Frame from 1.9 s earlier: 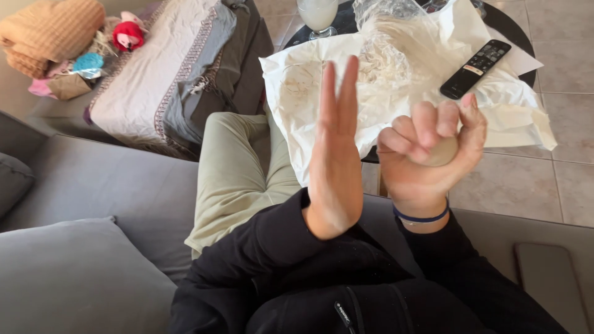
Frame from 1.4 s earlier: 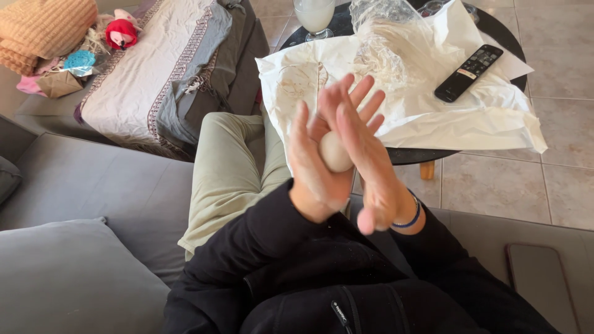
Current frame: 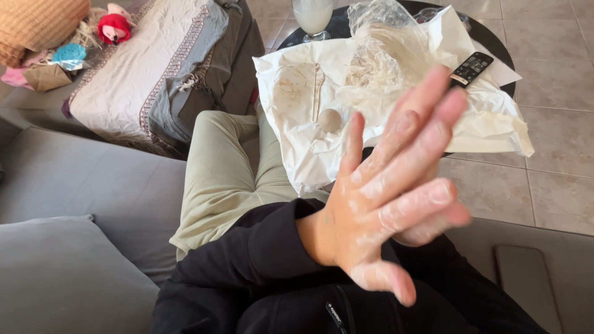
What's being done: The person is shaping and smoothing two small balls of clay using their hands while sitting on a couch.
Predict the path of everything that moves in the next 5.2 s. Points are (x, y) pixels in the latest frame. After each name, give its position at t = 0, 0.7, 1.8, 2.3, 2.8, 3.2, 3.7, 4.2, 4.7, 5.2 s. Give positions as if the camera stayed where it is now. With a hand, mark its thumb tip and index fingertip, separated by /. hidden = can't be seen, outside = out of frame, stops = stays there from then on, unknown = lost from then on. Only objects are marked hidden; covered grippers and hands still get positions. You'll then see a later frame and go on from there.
larger clay ball: (347, 190) (352, 179) (395, 183) (374, 131) (353, 164) (360, 173) (367, 182) (375, 174) (385, 162) (394, 159)
left hand: (388, 298)/(433, 190) (338, 177)/(345, 85) (383, 182)/(402, 119) (330, 128)/(288, 67) (312, 95)/(391, 102) (430, 166)/(424, 98) (374, 179)/(398, 104) (356, 201)/(377, 90) (360, 148)/(380, 97) (348, 139)/(352, 104)
right hand: (394, 277)/(366, 161) (417, 198)/(391, 94) (549, 222)/(590, 119) (404, 90)/(375, 60) (424, 190)/(349, 147) (426, 194)/(401, 132) (445, 222)/(470, 177) (421, 171)/(414, 94) (406, 152)/(480, 76) (348, 208)/(337, 158)

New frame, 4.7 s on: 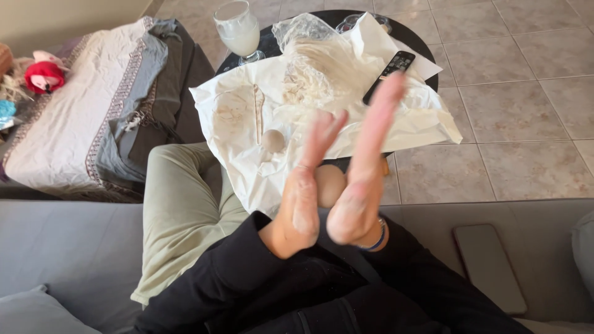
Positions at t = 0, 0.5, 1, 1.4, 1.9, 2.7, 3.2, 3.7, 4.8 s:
larger clay ball: (329, 186) (339, 179) (349, 174) (334, 171) (331, 171) (334, 177) (335, 179) hidden (351, 187)
left hand: (304, 175)/(319, 121) (293, 167)/(296, 129) (369, 189)/(353, 132) (332, 172)/(309, 119) (337, 176)/(299, 115) (345, 181)/(317, 122) (344, 188)/(331, 127) (292, 156)/(265, 97) (327, 198)/(327, 131)
right hand: (343, 174)/(393, 97) (303, 234)/(277, 193) (439, 176)/(475, 127) (402, 128)/(379, 84) (402, 138)/(362, 95) (387, 141)/(340, 106) (388, 145)/(347, 111) (349, 258)/(300, 183) (407, 161)/(430, 94)

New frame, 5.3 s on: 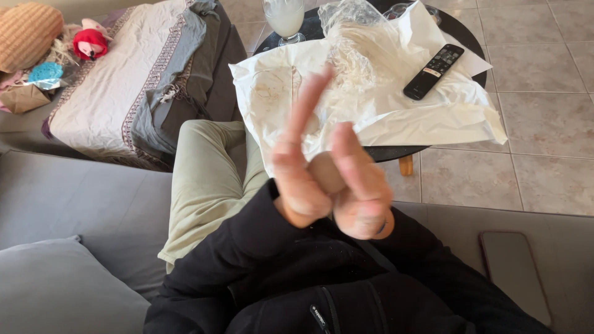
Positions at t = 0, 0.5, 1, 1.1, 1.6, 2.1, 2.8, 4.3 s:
larger clay ball: (326, 173) (379, 172) (335, 188) (361, 200) (341, 195) (382, 183) (346, 174) (427, 76)
left hand: (315, 178)/(309, 141) (352, 199)/(392, 121) (321, 193)/(351, 142) (337, 201)/(399, 163) (368, 215)/(376, 115) (367, 180)/(408, 131) (313, 119)/(338, 58) (327, 124)/(319, 89)
right hand: (382, 211)/(352, 152) (447, 120)/(471, 82) (444, 255)/(475, 139) (486, 226)/(483, 128) (371, 225)/(392, 163) (519, 209)/(581, 132) (457, 224)/(482, 136) (469, 54)/(449, 58)

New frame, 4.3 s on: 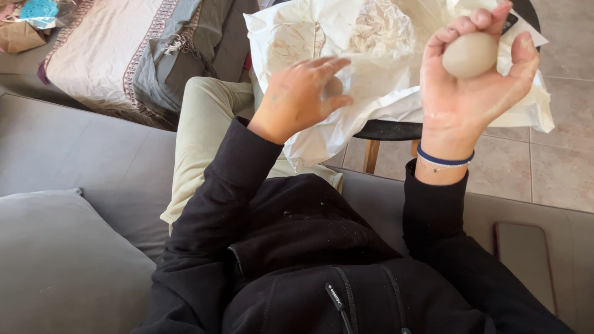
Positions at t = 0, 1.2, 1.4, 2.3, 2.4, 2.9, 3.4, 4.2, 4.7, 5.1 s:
larger clay ball: (470, 55) (432, 38) (413, 44) (411, 125) (412, 125) (434, 116) (428, 75) (412, 105) (398, 133) (416, 123)
smaller clay ball: (331, 88) (338, 39) (335, 42) (369, 104) (371, 103) (429, 72) (427, 29) (396, 103) (372, 159) (398, 162)
left hand: (350, 100)/(346, 60) (348, 77)/(324, 11) (345, 84)/(318, 16) (364, 151)/(362, 75) (366, 149)/(367, 75) (414, 121)/(446, 27) outside (499, 111)/(519, 87) (356, 133)/(415, 132) (461, 124)/(446, 62)
right hand: (523, 32)/(500, 34) (449, 49)/(457, 2) (434, 61)/(432, 4) (405, 172)/(410, 75) (408, 172)/(412, 73) (432, 156)/(431, 48) (480, 76)/(436, 27) (537, 100)/(483, 70) (517, 134)/(464, 43) (483, 128)/(442, 75)

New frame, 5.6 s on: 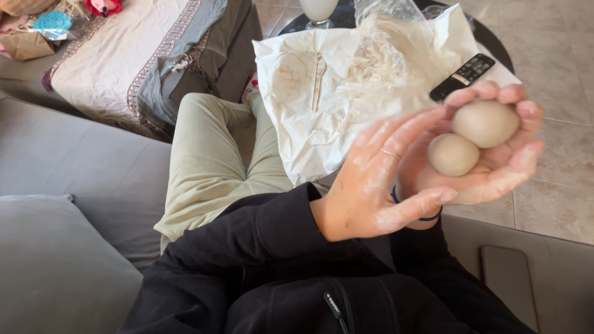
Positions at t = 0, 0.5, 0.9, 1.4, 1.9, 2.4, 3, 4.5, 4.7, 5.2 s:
larger clay ball: (484, 123) (489, 147) (470, 100) (477, 141) (472, 139) (439, 158) (438, 159) (430, 161) (449, 166) (439, 158)
smaller clay ball: (453, 154) (444, 161) (418, 88) (494, 92) (491, 90) (439, 116) (441, 117) (432, 123) (455, 124) (449, 119)
left hand: (448, 201)/(434, 116) (446, 194)/(439, 136) (415, 121)/(408, 54) (444, 124)/(439, 36) (421, 165)/(421, 76) (426, 161)/(420, 88) (410, 147)/(415, 104) (404, 145)/(395, 83) (429, 180)/(411, 68) (451, 199)/(446, 116)
right hand: (537, 141)/(513, 112) (520, 204)/(531, 138) (449, 136)/(537, 79) (439, 131)/(531, 110) (430, 131)/(529, 135) (484, 165)/(496, 127) (480, 159)/(501, 121) (394, 153)/(473, 163) (439, 159)/(493, 146) (449, 177)/(490, 138)

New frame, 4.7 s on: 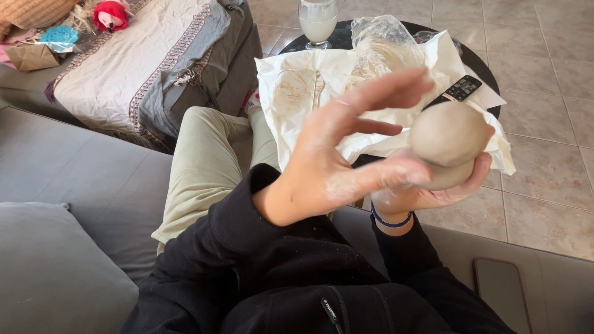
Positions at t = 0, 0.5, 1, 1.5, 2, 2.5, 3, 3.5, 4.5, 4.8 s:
larger clay ball: (444, 173) (435, 164) (411, 140) (404, 133) (409, 140) (408, 141) (409, 139) (411, 140) (409, 143) (405, 145)
smaller clay ball: (448, 134) (443, 127) (412, 100) (405, 97) (413, 104) (413, 106) (414, 102) (416, 103) (420, 112) (424, 117)
left hand: (427, 181)/(409, 79) (447, 200)/(441, 124) (412, 175)/(403, 113) (408, 166)/(399, 111) (412, 172)/(404, 112) (412, 172)/(406, 113) (413, 171)/(406, 113) (415, 171)/(408, 113) stops
right hand: (434, 166)/(484, 155) (444, 183)/(482, 147) (419, 167)/(485, 133) (463, 127)/(536, 94) (471, 153)/(542, 115) (466, 166)/(558, 136) (466, 169)/(559, 142) (477, 177)/(559, 147) (501, 183)/(492, 187) (492, 172)/(489, 152)

